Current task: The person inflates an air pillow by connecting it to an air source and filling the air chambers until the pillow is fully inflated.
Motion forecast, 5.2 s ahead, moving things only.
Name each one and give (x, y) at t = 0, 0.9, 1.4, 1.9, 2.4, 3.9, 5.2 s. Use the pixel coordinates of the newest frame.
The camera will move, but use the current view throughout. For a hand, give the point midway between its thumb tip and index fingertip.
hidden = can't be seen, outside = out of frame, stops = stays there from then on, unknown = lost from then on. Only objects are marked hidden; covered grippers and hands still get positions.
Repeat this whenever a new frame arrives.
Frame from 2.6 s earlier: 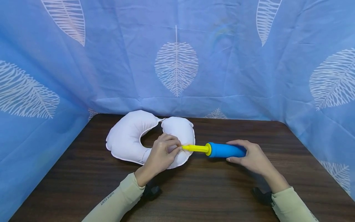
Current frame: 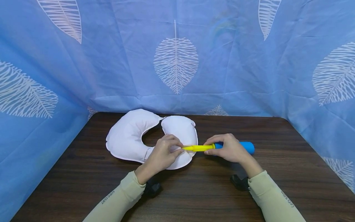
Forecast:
white inflatable neck pillow: (140, 136) (141, 137) (133, 134) (136, 136) stops
blue and yellow hand pump: (222, 147) (224, 148) (242, 148) (259, 148) (285, 157) (289, 156) (289, 156)
left hand: (187, 150) (189, 151) (176, 143) (180, 144) (180, 145) (181, 143) (183, 144)

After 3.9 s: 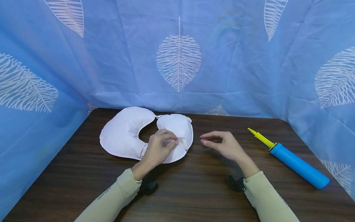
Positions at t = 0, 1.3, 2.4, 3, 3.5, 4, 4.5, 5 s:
right hand: (207, 140) (187, 141) (189, 144) stops

